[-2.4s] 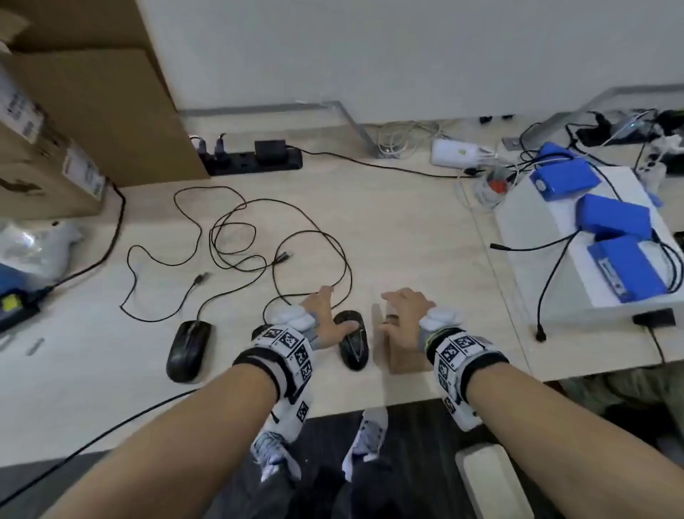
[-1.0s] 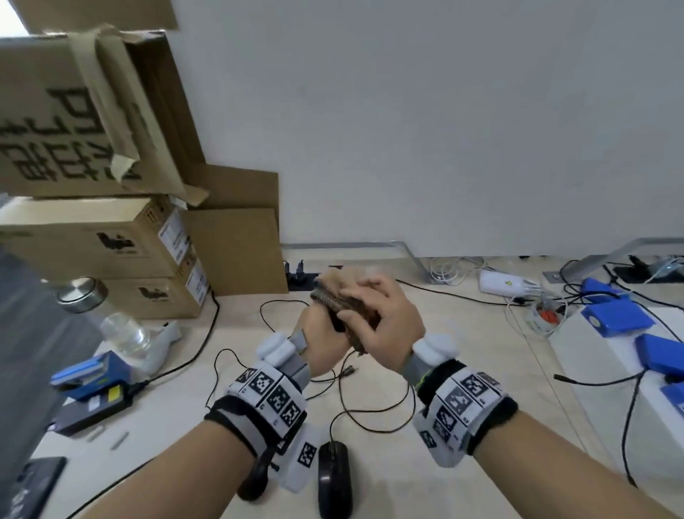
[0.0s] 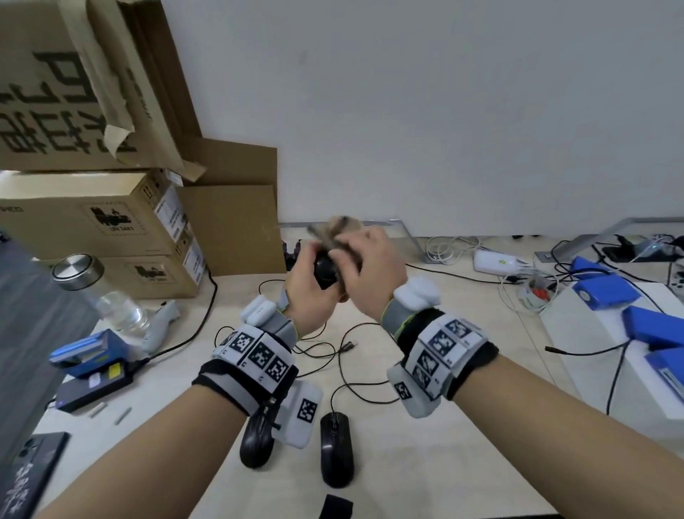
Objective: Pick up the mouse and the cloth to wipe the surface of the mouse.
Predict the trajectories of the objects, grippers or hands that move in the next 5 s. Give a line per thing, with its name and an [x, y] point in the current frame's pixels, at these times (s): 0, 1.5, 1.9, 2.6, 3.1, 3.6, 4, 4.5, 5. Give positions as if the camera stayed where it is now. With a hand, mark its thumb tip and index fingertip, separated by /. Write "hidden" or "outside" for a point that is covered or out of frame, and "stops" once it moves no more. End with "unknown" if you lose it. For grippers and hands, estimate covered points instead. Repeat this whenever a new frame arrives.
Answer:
black wireless mouse: [325, 270] [336, 275] [334, 262] [329, 270] [343, 254] [335, 263] [338, 251] [339, 265] [333, 257]
brown cloth: [336, 234] [368, 259] [364, 252] [352, 236] [375, 234] [355, 241] [370, 238] [363, 239] [354, 244]
left hand: [348, 280]/[337, 253] [342, 287]/[310, 230] [331, 266]/[331, 251] [352, 282]/[345, 252] [352, 275]/[331, 220] [350, 276]/[321, 208] [330, 260]/[337, 247] [329, 261]/[344, 253] [330, 253]/[347, 241]
right hand: [335, 250]/[334, 241] [377, 250]/[369, 251] [366, 249]/[365, 238] [351, 255]/[348, 233] [382, 221]/[376, 221] [362, 242]/[355, 228] [375, 231]/[372, 227] [369, 237]/[371, 221] [356, 243]/[366, 232]

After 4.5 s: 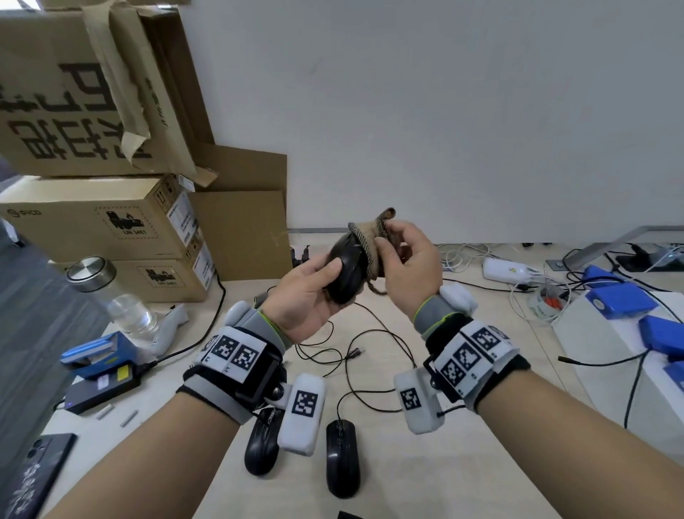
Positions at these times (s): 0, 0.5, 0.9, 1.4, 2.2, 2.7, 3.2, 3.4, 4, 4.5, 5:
black wireless mouse: [347, 268] [342, 260] [354, 263] [341, 269] [354, 261] [343, 254] [341, 251] [346, 253] [348, 257] [350, 259] [355, 265]
brown cloth: [371, 242] [363, 246] [391, 243] [365, 246] [375, 242] stops
left hand: [337, 264]/[352, 256] [338, 256]/[356, 244] [351, 280]/[353, 244] [354, 290]/[345, 244] [366, 261]/[361, 243] [354, 259]/[357, 248] [354, 257]/[354, 245] [358, 258]/[357, 245] [349, 254]/[365, 247] [352, 252]/[363, 250] [355, 254]/[364, 259]
right hand: [378, 240]/[380, 225] [365, 246]/[374, 235] [396, 225]/[399, 225] [368, 255]/[367, 237] [384, 233]/[374, 239] [363, 249]/[369, 227] [363, 248]/[362, 227] [372, 238]/[364, 228] [370, 243]/[367, 229] [367, 248]/[365, 231] [370, 243]/[364, 239]

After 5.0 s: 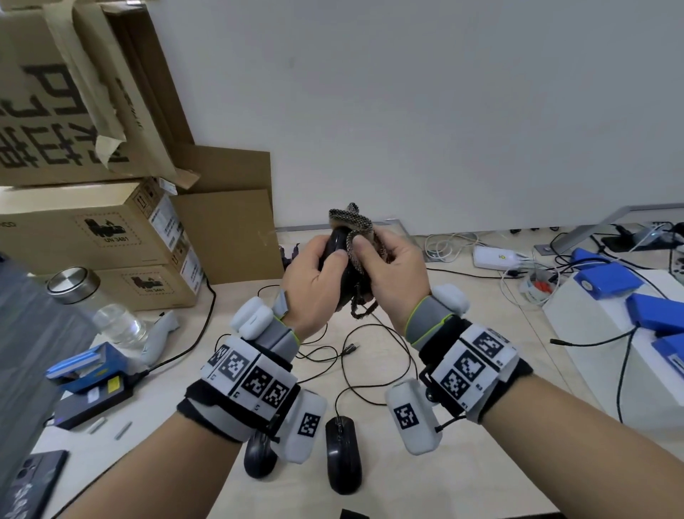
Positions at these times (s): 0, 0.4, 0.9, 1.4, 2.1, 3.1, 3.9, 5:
black wireless mouse: [342, 260] [346, 268] [349, 271] [324, 295] [325, 277] [328, 260] stops
brown cloth: [358, 235] [361, 234] [383, 229] [332, 266] [339, 249] [321, 272] [379, 256] [378, 228]
left hand: [341, 248]/[351, 253] [346, 250]/[356, 259] [332, 232]/[363, 249] [292, 237]/[350, 251] [285, 234]/[345, 251] [287, 219]/[359, 255] [343, 272]/[332, 239] [311, 242]/[342, 258]
right hand: [356, 237]/[350, 233] [359, 242]/[356, 232] [395, 214]/[383, 229] [343, 287]/[330, 265] [355, 260]/[345, 231] [319, 289]/[312, 271] [380, 228]/[376, 241] [379, 214]/[378, 206]

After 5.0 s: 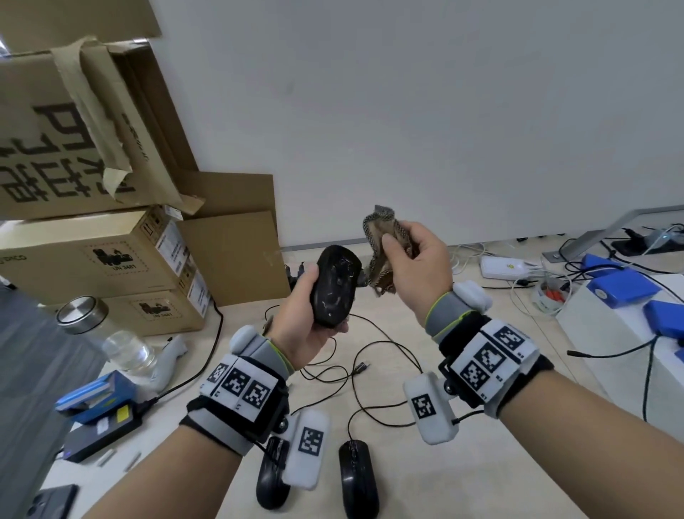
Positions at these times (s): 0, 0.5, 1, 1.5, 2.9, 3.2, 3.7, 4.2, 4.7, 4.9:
black wireless mouse: [336, 285] [344, 289] [339, 288] [339, 306] [332, 266] [334, 305] [335, 305] [319, 289] [326, 306] [329, 299]
brown cloth: [384, 248] [367, 253] [367, 256] [343, 271] [311, 295] [348, 259] [342, 264] [379, 238] [344, 267] [377, 241]
left hand: [317, 264]/[349, 279] [331, 268]/[355, 290] [322, 268]/[350, 289] [332, 267]/[352, 287] [332, 287]/[344, 290] [324, 273]/[351, 292] [331, 272]/[353, 291] [300, 263]/[342, 278] [318, 278]/[335, 291] [330, 279]/[343, 286]
right hand: [385, 234]/[383, 226] [363, 253]/[365, 247] [358, 248]/[363, 254] [356, 284]/[342, 264] [324, 316]/[313, 298] [339, 270]/[349, 260] [339, 275]/[345, 265] [375, 234]/[377, 250] [348, 277]/[344, 271] [375, 239]/[374, 243]

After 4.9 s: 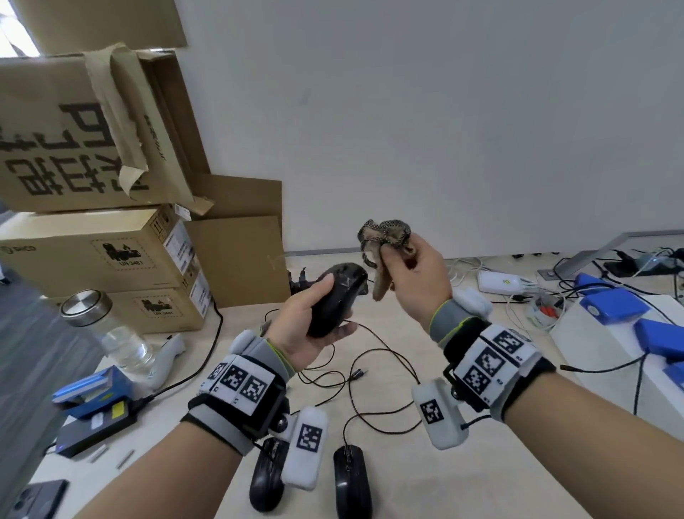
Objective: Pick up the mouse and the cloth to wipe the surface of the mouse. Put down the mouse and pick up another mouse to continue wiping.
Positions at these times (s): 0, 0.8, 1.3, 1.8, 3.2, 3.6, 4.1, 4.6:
black wireless mouse: [336, 299] [338, 300] [354, 293] [353, 310] [466, 433] [466, 451] stops
brown cloth: [384, 246] [334, 293] [394, 258] [367, 282] [489, 389] [475, 394] [389, 400] [368, 369]
black wired mouse: [353, 483] [353, 483] [353, 483] [353, 483] [353, 483] [353, 483] [352, 485] [331, 419]
left hand: [337, 279]/[349, 288] [295, 252]/[368, 270] [367, 312]/[359, 293] [372, 321]/[368, 320] [482, 439]/[441, 408] [463, 432]/[432, 411] [368, 464]/[322, 452] [347, 412]/[332, 412]
right hand: [382, 243]/[381, 248] [353, 300]/[332, 282] [398, 258]/[397, 276] [377, 286]/[371, 286] [495, 384]/[494, 392] [479, 395]/[483, 404] [393, 399]/[391, 402] [374, 368]/[373, 376]

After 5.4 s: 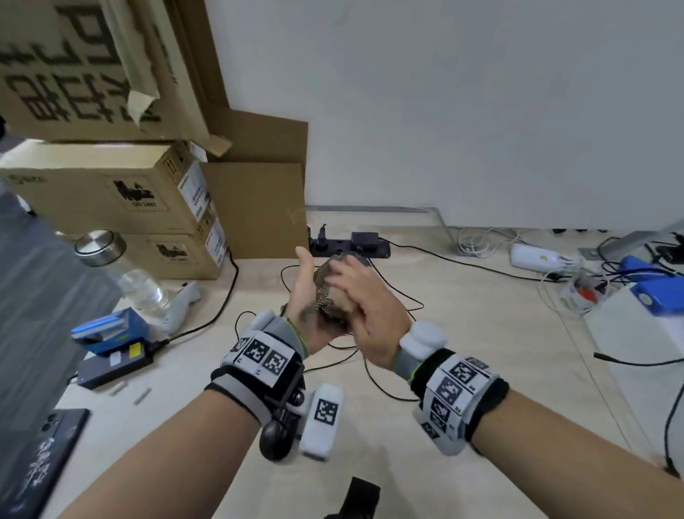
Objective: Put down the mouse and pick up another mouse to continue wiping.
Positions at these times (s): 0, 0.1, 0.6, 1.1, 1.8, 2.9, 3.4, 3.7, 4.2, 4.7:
brown cloth: [330, 293] [357, 261] [353, 234] [343, 267] [332, 277] [316, 285] [391, 246] [330, 283] [344, 263] [387, 228]
black wired mouse: [344, 291] [339, 297] [334, 282] [327, 294] [337, 302] hidden [340, 274] [318, 300] [317, 294] [330, 286]
left hand: [302, 244]/[365, 268] [297, 245]/[359, 268] [280, 238]/[352, 258] [290, 238]/[353, 269] [292, 238]/[363, 261] [343, 298]/[345, 290] [331, 268]/[340, 275] [323, 263]/[339, 274] [317, 270]/[329, 287] [330, 275]/[342, 270]
right hand: [348, 301]/[326, 277] [369, 267]/[356, 243] [363, 240]/[350, 238] [366, 266]/[342, 247] [351, 282]/[332, 260] [339, 293]/[319, 269] [397, 241]/[391, 252] [337, 294]/[329, 278] [344, 268]/[352, 264] [395, 235]/[392, 232]

